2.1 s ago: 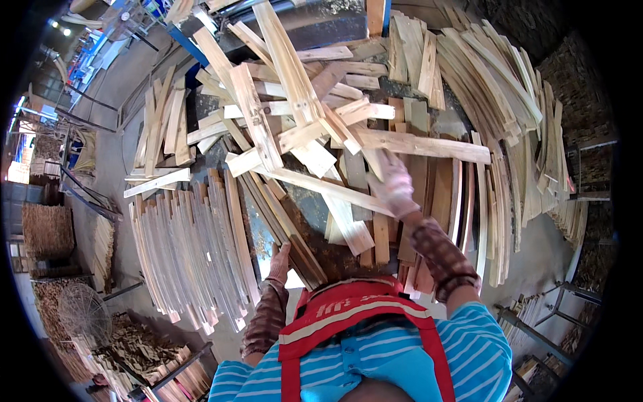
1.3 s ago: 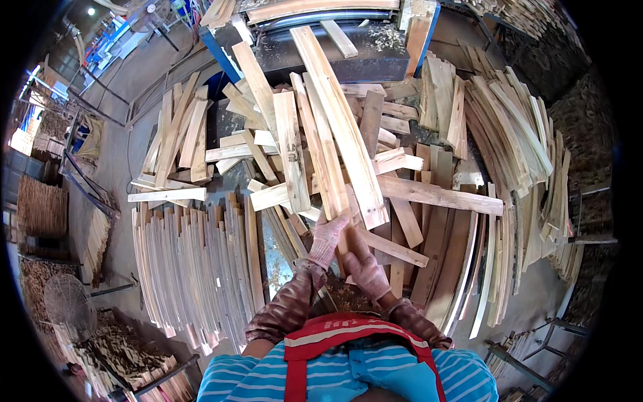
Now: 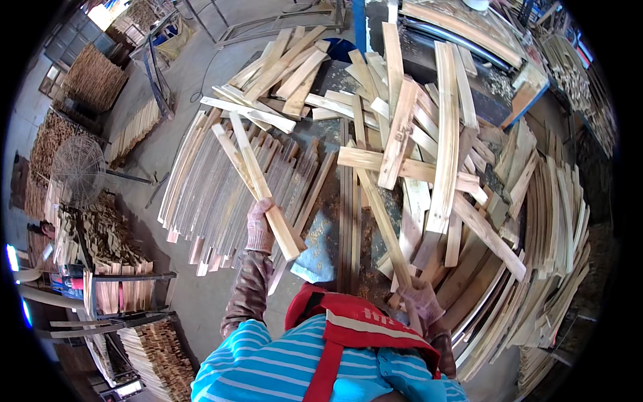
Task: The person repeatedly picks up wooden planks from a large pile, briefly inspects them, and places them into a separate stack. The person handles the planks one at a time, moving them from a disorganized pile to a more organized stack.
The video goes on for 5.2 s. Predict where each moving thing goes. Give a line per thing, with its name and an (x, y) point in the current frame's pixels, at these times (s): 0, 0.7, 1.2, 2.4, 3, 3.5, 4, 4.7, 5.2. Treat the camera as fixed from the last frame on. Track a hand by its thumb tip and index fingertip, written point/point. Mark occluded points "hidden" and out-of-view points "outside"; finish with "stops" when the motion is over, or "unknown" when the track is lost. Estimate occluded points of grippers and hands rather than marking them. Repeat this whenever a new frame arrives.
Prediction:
pair of narrow pale planks: (258, 186) (253, 110) stops
long narrow yellowish plank: (387, 231) (354, 158) (354, 158) (262, 131) (255, 108) stops
short plank with dark marking: (399, 134) (399, 134) (399, 134) (407, 176) (394, 170) (364, 153) (372, 143) (393, 191) (431, 193)
medium pinkish-tan plank: (393, 65) (393, 65) (393, 65) (393, 65) (393, 65) (393, 65) (402, 122) (413, 196) (383, 223)
left hand: (269, 200)/(274, 199) (267, 115)/(266, 116) (301, 143)/(301, 142) (274, 137)/(277, 140) (300, 149)/(297, 140) (358, 187)/(361, 184) (373, 179)/(377, 171) (363, 229)/(372, 213) (395, 226)/(399, 224)
right hand: (403, 286)/(399, 279) (387, 238)/(386, 233) (365, 205)/(361, 206) (389, 211)/(389, 212) (373, 213)/(371, 213) (400, 144)/(415, 134) (381, 195)/(403, 173) (405, 204)/(405, 184) (403, 228)/(409, 221)

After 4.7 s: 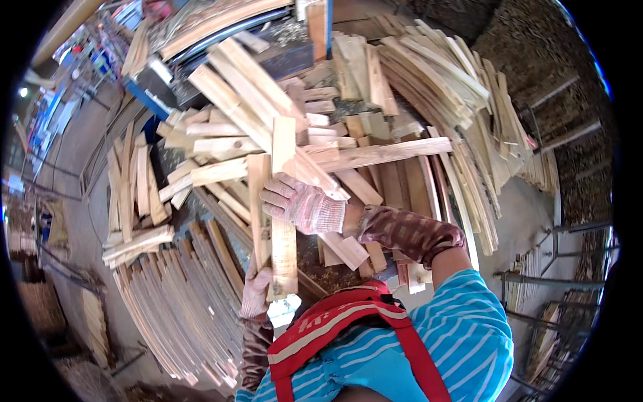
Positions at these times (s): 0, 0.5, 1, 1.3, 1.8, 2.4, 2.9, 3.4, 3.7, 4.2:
short plank with dark marking: (260, 219) (297, 183) (353, 133) (375, 83) stops
medium pinkish-tan plank: (284, 201) (292, 234) (248, 220) (180, 219) (141, 181) stops
plank with gray-brown bark face: (261, 82) (261, 82) (261, 82) (261, 82) (265, 97) (233, 166) (241, 192) (251, 196) (256, 202) (271, 211)
plank with olive-brown bark face: hidden hidden hidden (214, 57) (214, 57) (214, 57) (219, 125) (275, 182) (284, 221) (295, 240)
left hand: (269, 267)/(268, 245) (297, 233)/(301, 226) (248, 207)/(257, 197) (152, 185)/(172, 186) (186, 175)/(184, 165) (261, 203)/(260, 197) (256, 218)/(254, 211) (262, 218)/(260, 209) (268, 226)/(266, 217) (277, 225)/(278, 218)
right hand: (279, 218)/(265, 203) (302, 230)/(305, 218) (355, 150)/(356, 149) (374, 87)/(377, 88) (303, 134)/(309, 123) (265, 128)/(274, 120) (295, 164)/(286, 162) (336, 217)/(322, 220) (343, 242)/(325, 246) (347, 249)/(327, 246)

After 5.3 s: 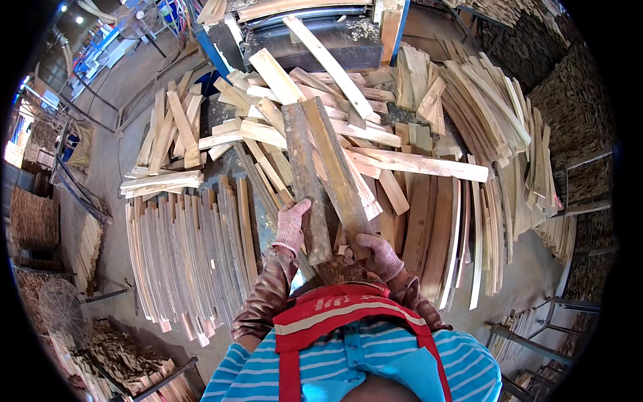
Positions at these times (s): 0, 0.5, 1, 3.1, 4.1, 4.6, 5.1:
plank with gray-brown bark face: (306, 181) (306, 183) (307, 183) (284, 196) (298, 214) (320, 207) (363, 200)
plank with olive-brown bark face: (337, 176) (341, 179) (341, 179) (343, 186) (397, 211) (451, 231) (461, 252)
left hand: (307, 201)/(307, 196) (309, 200)/(307, 196) (309, 199)/(310, 196) (289, 201)/(306, 197) (305, 227)/(303, 224) (332, 209)/(332, 207) (366, 215)/(363, 216)
right hand: (361, 237)/(347, 234) (370, 227)/(349, 231) (377, 222)/(351, 228) (357, 245)/(344, 239) (405, 259)/(403, 243) (452, 286)/(456, 266) (458, 301)/(462, 284)

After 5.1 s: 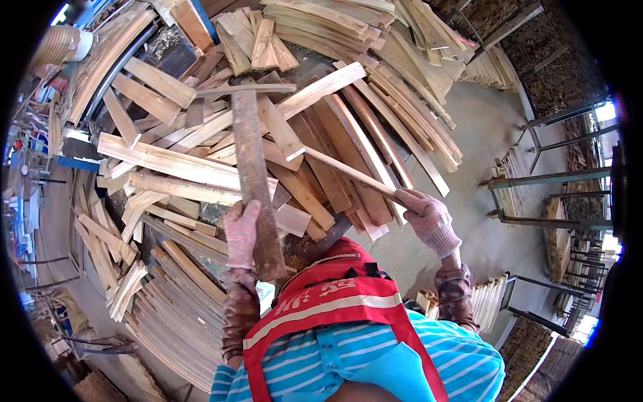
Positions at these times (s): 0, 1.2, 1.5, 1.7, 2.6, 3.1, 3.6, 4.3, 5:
plank with gray-brown bark face: (256, 183) (262, 170) (267, 172) (266, 176) (260, 180) (257, 181) (256, 163) (381, 144) (368, 134)
plank with olive-brown bark face: (357, 176) (357, 134) (356, 135) (362, 146) (366, 131) (369, 136) (371, 137) hidden hidden
broad peach-colored plank: (146, 98) (146, 98) (146, 98) (146, 98) (146, 98) (146, 98) (146, 98) (146, 98) (174, 169)
left hand: (255, 201)/(257, 202) (259, 189)/(261, 186) (262, 189)/(264, 182) (261, 197)/(263, 185) (265, 219)/(265, 205) (268, 220)/(268, 207) (280, 219)/(272, 201) (203, 199)/(181, 201) (189, 195)/(179, 197)
right hand: (407, 214)/(400, 195) (410, 204)/(407, 185) (401, 203)/(400, 185) (391, 208)/(391, 197) (380, 171)/(391, 151) (381, 173)/(388, 156) (308, 165)/(313, 135) (389, 169)/(392, 152) (162, 156)/(173, 145)

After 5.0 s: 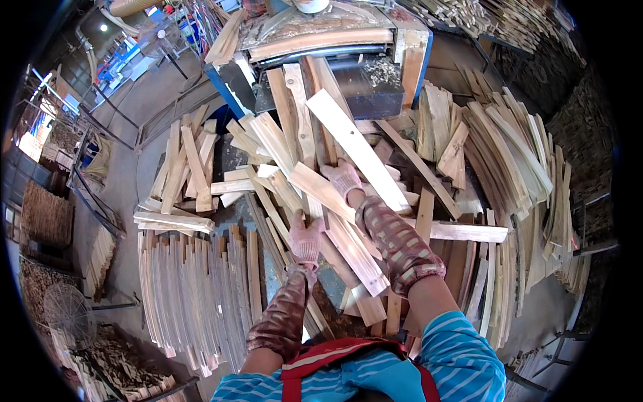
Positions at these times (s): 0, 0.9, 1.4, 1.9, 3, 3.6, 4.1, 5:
broad peach-colored plank: (342, 204) (434, 171) (522, 203) (556, 219) stops
wavy-edged knotty plank: (303, 126) (313, 125) (330, 147) (336, 143) (284, 288) (261, 265) stops
broad cream plank with small knot: (357, 149) (357, 149) (357, 149) (357, 149) (357, 149) (363, 145) (336, 150) (264, 280)
tan plank with brown face: hidden hidden hidden hidden (366, 193) (390, 138) (362, 124) (368, 129)
left hand: (320, 220)/(309, 211) (325, 168)/(330, 163) (345, 209)/(344, 203) (351, 244)/(350, 232) (293, 308)/(286, 301) (300, 289)/(289, 283) (334, 231)/(317, 189) (268, 307)/(249, 293)
right hand: (327, 169)/(339, 166) (471, 265)/(460, 251) (548, 219)/(550, 205) (328, 212)/(354, 183) (392, 247)/(395, 220) (385, 200)/(409, 169) (329, 234)/(365, 184) (396, 173)/(385, 170)

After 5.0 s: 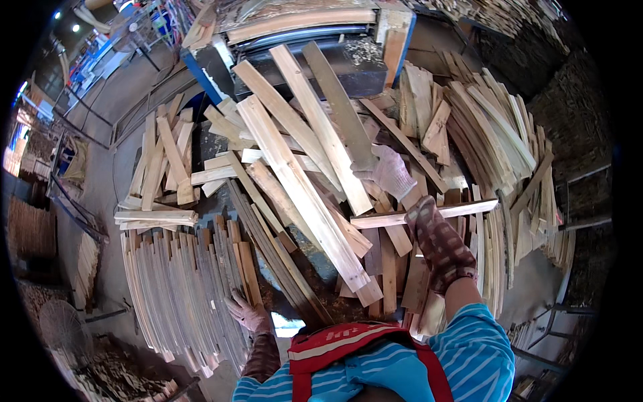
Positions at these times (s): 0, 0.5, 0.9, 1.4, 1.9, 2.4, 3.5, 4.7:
tan plank with brown face: (339, 106) (340, 129) (247, 163) (238, 212) (236, 256) (243, 257) (257, 290) (257, 290)
long pale straight-grained plank: (320, 126) (320, 126) (320, 126) (307, 125) (354, 221) (357, 221) (362, 219) (371, 223)
left hand: (257, 303)/(236, 292) (256, 301)/(235, 285) (304, 227)/(291, 208) (280, 257)/(286, 240) (275, 303)/(270, 294) (275, 312)/(260, 300) (271, 339)/(249, 328) (270, 326)/(251, 307)
right hand: (373, 148)/(360, 146) (367, 185)/(356, 178) (313, 264)/(310, 238) (344, 195)/(361, 169) (364, 258)/(361, 257) (369, 252)/(367, 250) (366, 253)/(362, 249) (383, 261)/(382, 257)

